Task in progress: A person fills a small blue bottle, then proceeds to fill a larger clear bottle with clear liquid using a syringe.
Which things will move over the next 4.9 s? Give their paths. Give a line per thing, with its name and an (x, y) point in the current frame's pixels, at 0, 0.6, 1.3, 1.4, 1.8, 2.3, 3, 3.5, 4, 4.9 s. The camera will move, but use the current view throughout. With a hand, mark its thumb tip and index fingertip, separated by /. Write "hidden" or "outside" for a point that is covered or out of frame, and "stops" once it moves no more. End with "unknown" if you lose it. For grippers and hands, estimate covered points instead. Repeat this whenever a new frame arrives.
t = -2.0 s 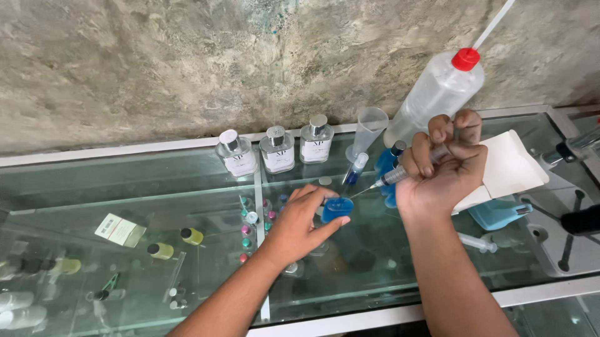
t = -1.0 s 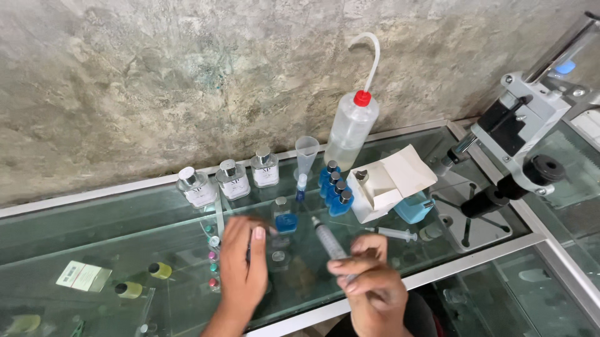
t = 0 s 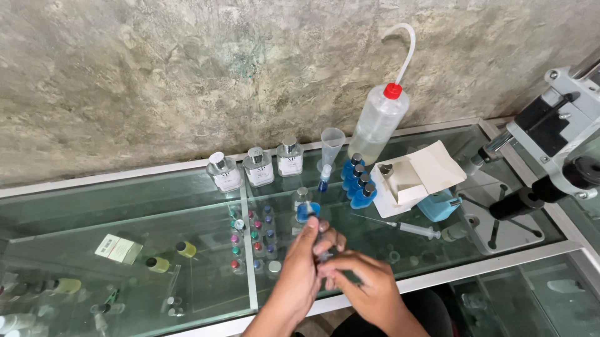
clear plastic syringe with needle: (321, 249) (321, 248) (315, 234) (324, 236) (335, 241) (381, 268) (398, 250) stops
small silver spray cap with tube: (239, 225) (239, 225) (239, 225) (239, 225) (239, 225) (239, 225) (239, 225) (243, 225) (338, 253) (337, 202)
left hand: (313, 219)/(329, 250) (316, 228)/(330, 256) (302, 203)/(321, 219) (318, 220)/(341, 247) (334, 227)/(349, 248) (374, 275)/(356, 236) (260, 243)/(225, 223) (250, 231)/(239, 225) (340, 262)/(339, 249) (320, 232)/(314, 200)
right hand: (327, 275)/(324, 268) (333, 283)/(331, 276) (329, 308)/(325, 299) (340, 293)/(338, 281) (347, 285)/(339, 278) (370, 272)/(365, 258) (395, 261)/(394, 238) (390, 260)/(388, 247) (350, 248)/(335, 246) (337, 205)/(338, 191)

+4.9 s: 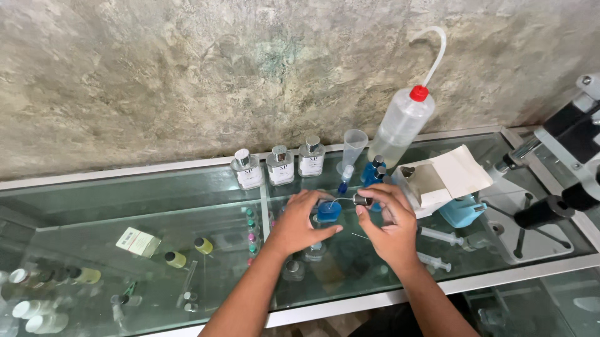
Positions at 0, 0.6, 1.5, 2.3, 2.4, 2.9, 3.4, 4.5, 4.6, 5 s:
small blue glass bottle: (328, 212) (327, 211) (331, 217) (331, 220) (330, 219) (332, 219) (334, 215) (391, 216) stops
clear plastic syringe with needle: (430, 260) (430, 260) (430, 260) (430, 260) (430, 260) (430, 260) (430, 260) (456, 253) (456, 253) (433, 262)
small silver spray cap with tube: (362, 199) (346, 199) (332, 204) (339, 205) (338, 204) (344, 205) (339, 209) (400, 209) stops
left hand: (339, 232)/(334, 200) (333, 222)/(332, 207) (341, 228)/(335, 214) (341, 229)/(339, 217) (341, 226)/(340, 217) (342, 229)/(338, 217) (345, 224)/(342, 209) (396, 226)/(390, 211) (395, 230)/(385, 210) (334, 231)/(334, 230)
right hand: (359, 205)/(361, 190) (351, 206)/(348, 192) (340, 210)/(334, 201) (339, 213)/(337, 211) (336, 214)/(337, 212) (337, 217)/(343, 214) (399, 256)/(403, 239) (464, 261)/(458, 244) (468, 259)/(459, 242) (440, 275)/(434, 260)

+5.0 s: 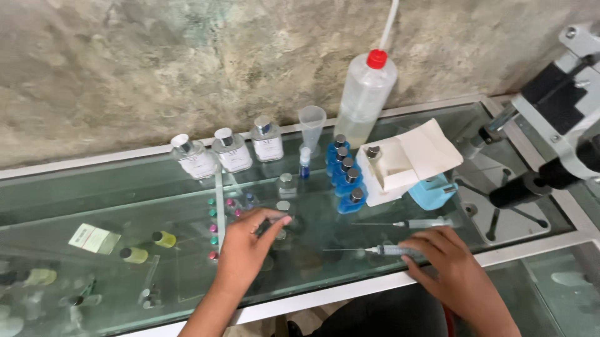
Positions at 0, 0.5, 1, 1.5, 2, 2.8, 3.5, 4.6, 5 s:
clear plastic syringe with needle: (397, 250) (340, 252) (362, 249) (379, 242) stops
clear plastic syringe with needle: (427, 223) (427, 223) (427, 223) (418, 223) (403, 242) (292, 236) (291, 241) (312, 234) (309, 234)
left hand: (286, 222)/(288, 220) (202, 164)/(169, 133) (201, 162)/(188, 147) (205, 168)/(191, 152) (132, 203)/(160, 187) (280, 204)/(292, 227) (276, 208)/(293, 236) (182, 172)/(167, 149) (274, 151)/(265, 104)
right hand: (406, 262)/(400, 246) (345, 266)/(345, 247) (363, 261)/(364, 244) (420, 239)/(408, 215) (397, 251)/(393, 228) (293, 280)/(286, 267) (299, 290)/(291, 283) (305, 252)/(320, 236) (313, 252)/(317, 240)

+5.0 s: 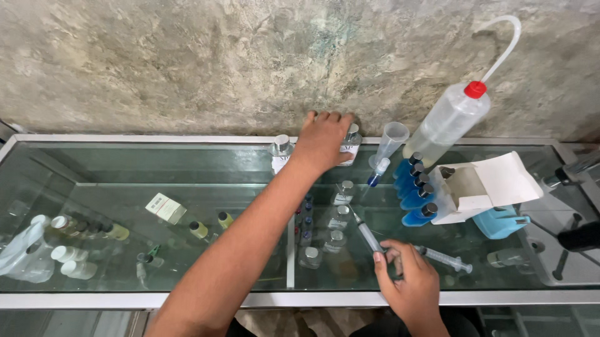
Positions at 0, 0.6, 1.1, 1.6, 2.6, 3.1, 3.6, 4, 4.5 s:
clear plastic syringe with needle: (371, 241) (375, 241) hidden hidden hidden (372, 251) (435, 194) (402, 149) (375, 147)
clear perfume bottle with white label: (318, 159) (325, 170) (366, 239) (337, 229) (328, 222) (328, 222) (328, 222) (332, 220) (353, 205)
large silver spray cap with tube: (319, 144) (325, 155) (364, 199) (337, 202) (245, 187) (284, 208) stops
left hand: (351, 158)/(351, 116) (321, 177)/(327, 164) (366, 203)/(354, 197) (354, 202)/(324, 214) (237, 192)/(244, 185) (288, 217)/(281, 206) (290, 229)/(273, 209) (350, 231)/(332, 207) (369, 218)/(354, 196)
right hand: (379, 256)/(383, 246) (385, 256)/(388, 245) (379, 218)/(342, 232) (327, 231)/(340, 213) (330, 249)/(348, 215) (377, 267)/(378, 249) (447, 190)/(435, 171) (428, 127)/(409, 138) (388, 124)/(368, 130)

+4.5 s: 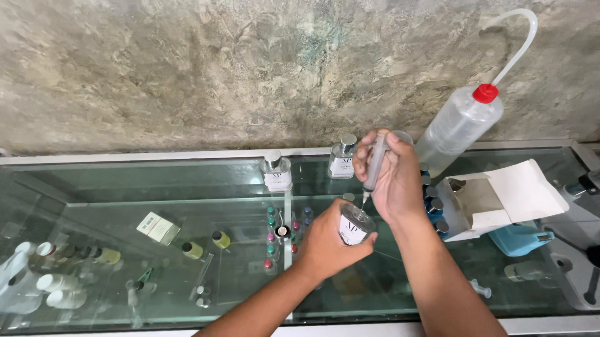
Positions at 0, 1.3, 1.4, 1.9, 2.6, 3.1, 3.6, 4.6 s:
clear plastic syringe with needle: (375, 164) (372, 161) (373, 166) (372, 172) (379, 167) (418, 166) (430, 168) (364, 159)
right hand: (389, 136)/(367, 143) (391, 140)/(364, 125) (390, 146)/(367, 137) (387, 143)/(371, 141) (400, 144)/(383, 146) (479, 138)/(456, 134) (503, 137)/(461, 156) (414, 83)/(389, 104)

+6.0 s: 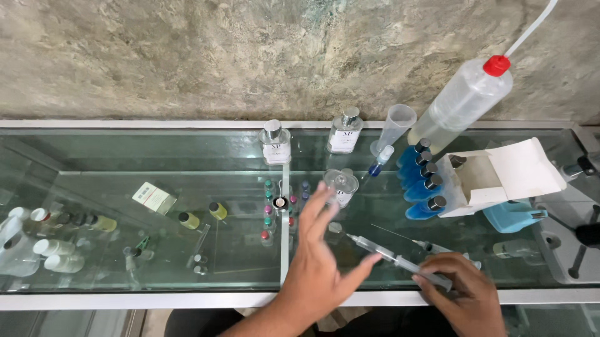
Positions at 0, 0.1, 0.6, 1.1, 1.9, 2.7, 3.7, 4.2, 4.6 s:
clear plastic syringe with needle: (382, 253) (375, 251) (374, 247) (371, 249) (367, 254) stops
clear perfume bottle with white label: (340, 187) (340, 187) (340, 187) (340, 187) (339, 187) (332, 172) stops
large silver spray cap with tube: (280, 202) (280, 202) (281, 200) (379, 224) (417, 167) (337, 154) (340, 152) (342, 154) (345, 151)
left hand: (380, 257)/(335, 202) (353, 258)/(316, 237) (292, 207)/(278, 198) (371, 253)/(373, 199) (358, 210)/(332, 172) (350, 190)/(332, 168) stops
right hand: (417, 282)/(419, 269) (412, 282)/(409, 271) (389, 261)/(389, 248) (392, 230)/(376, 213) (414, 169)/(426, 149) (343, 159)/(334, 145) (347, 160)/(340, 155) (344, 163)/(342, 157) (351, 161)/(346, 158)

